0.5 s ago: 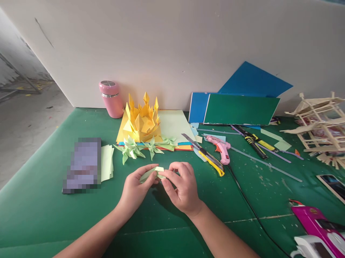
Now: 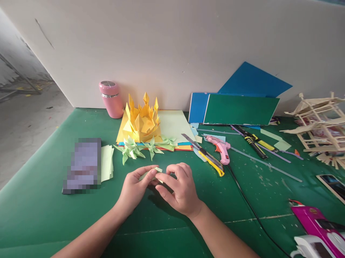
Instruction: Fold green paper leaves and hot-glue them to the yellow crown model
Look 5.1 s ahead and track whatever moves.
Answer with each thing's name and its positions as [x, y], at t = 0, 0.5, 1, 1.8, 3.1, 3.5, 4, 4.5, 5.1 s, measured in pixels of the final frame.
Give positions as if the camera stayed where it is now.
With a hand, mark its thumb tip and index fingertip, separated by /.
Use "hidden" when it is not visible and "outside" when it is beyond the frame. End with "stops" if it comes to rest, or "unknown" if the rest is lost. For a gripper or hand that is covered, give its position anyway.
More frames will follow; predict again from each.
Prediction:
left hand: [159, 169]/[159, 169] [159, 171]/[158, 168] [160, 174]/[159, 169] [158, 170]/[155, 167] [160, 175]/[158, 171] [163, 176]/[158, 172] [161, 176]/[156, 173] [160, 175]/[153, 175] [160, 172]/[148, 162]
right hand: [159, 185]/[156, 178] [161, 176]/[164, 172] [163, 176]/[163, 176] [162, 175]/[163, 178] [163, 174]/[167, 177] [163, 173]/[166, 174] [164, 169]/[169, 177] [162, 177]/[162, 168] [164, 177]/[161, 178]

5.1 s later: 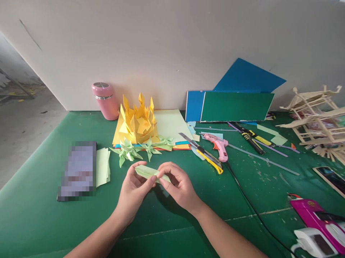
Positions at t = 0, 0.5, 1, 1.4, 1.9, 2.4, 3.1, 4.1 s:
folded light green paper leaf: [151, 173] [153, 176] [155, 177] [155, 175] [153, 174] [159, 174] [159, 176] [157, 176]
left hand: [157, 173]/[146, 164] [157, 177]/[147, 168] [158, 177]/[147, 169] [159, 176]/[146, 170] [155, 172]/[143, 168] [158, 178]/[151, 177] [163, 179]/[158, 179] [160, 175]/[156, 182]
right hand: [161, 178]/[159, 180] [159, 174]/[164, 168] [157, 183]/[164, 172] [155, 181]/[163, 172] [153, 185]/[161, 175] [160, 176]/[163, 166] [162, 175]/[164, 168] [159, 177]/[159, 172]

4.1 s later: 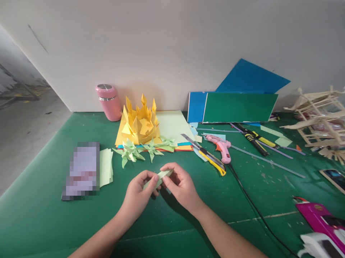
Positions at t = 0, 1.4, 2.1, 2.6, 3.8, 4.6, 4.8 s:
folded light green paper leaf: [160, 177] [162, 179] [160, 175] [157, 175] [156, 176] [153, 173] [154, 172]
left hand: [163, 176]/[159, 183] [160, 179]/[160, 186] [160, 173]/[157, 179] [159, 172]/[157, 174] [161, 178]/[159, 170] [156, 174]/[150, 175] [155, 174]/[151, 176]
right hand: [162, 178]/[161, 173] [164, 181]/[161, 179] [161, 180]/[164, 170] [164, 179]/[162, 183] [171, 175]/[163, 176] [167, 178]/[160, 174] [168, 178]/[160, 172]

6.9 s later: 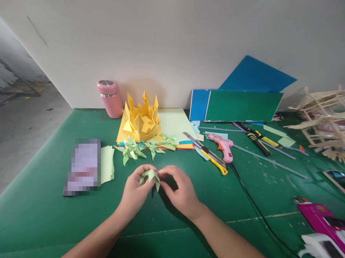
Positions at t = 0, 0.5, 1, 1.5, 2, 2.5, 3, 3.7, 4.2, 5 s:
folded light green paper leaf: [151, 177] [152, 176] [154, 176] [154, 177] [156, 178] [156, 176] [156, 176] [157, 177] [165, 178] [158, 174]
left hand: [158, 175]/[156, 173] [159, 174]/[157, 173] [160, 174]/[152, 170] [161, 176]/[154, 172] [162, 177]/[157, 174] [164, 176]/[159, 174] [165, 179]/[157, 174] [165, 178]/[158, 175] [165, 178]/[162, 177] [163, 175]/[151, 161]
right hand: [162, 181]/[158, 178] [163, 179]/[158, 177] [163, 177]/[159, 176] [162, 176]/[159, 174] [162, 176]/[161, 176] [164, 174]/[169, 181] [165, 170]/[170, 180] [163, 176]/[160, 170] [163, 184]/[166, 176] [168, 185]/[168, 181]

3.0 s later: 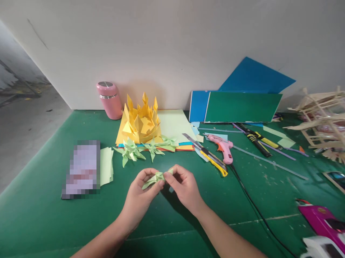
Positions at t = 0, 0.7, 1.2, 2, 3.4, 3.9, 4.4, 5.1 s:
folded light green paper leaf: [156, 178] [156, 179] [164, 180] [158, 176] [160, 177] [156, 177] [157, 178] [160, 181]
left hand: [165, 181]/[157, 176] [165, 180]/[157, 177] [165, 181]/[161, 179] [163, 177]/[151, 163] [163, 178]/[151, 168] [162, 179]/[151, 172] [160, 177]/[149, 170] [165, 182]/[156, 180]
right hand: [165, 172]/[170, 182] [163, 178]/[159, 172] [163, 186]/[165, 179] [168, 188]/[168, 184] [162, 177]/[169, 179] [157, 181]/[164, 179] [158, 185]/[168, 182] [162, 178]/[166, 167]

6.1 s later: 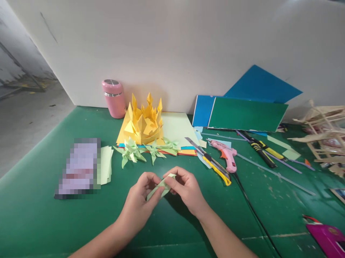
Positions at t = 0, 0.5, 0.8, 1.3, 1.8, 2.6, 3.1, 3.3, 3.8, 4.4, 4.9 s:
folded light green paper leaf: [162, 186] [159, 183] [159, 183] [165, 189] [163, 210] [161, 208] [160, 201] [160, 200] [156, 199] stops
left hand: [163, 187]/[159, 186] [162, 182]/[157, 184] [162, 181]/[161, 185] [168, 186]/[168, 183] [169, 207]/[164, 198] [167, 218]/[158, 188] [165, 208]/[154, 187] [164, 207]/[154, 187] [163, 202]/[154, 186] [164, 212]/[158, 192] [163, 210]/[157, 192]
right hand: [164, 178]/[166, 182] [166, 174]/[162, 180] [166, 173]/[163, 178] [167, 179]/[169, 169] [167, 190]/[166, 185] [166, 195]/[173, 191] [164, 198]/[168, 194] [164, 198]/[169, 194] [163, 200]/[163, 203] [163, 201]/[165, 204] [162, 204]/[164, 202]

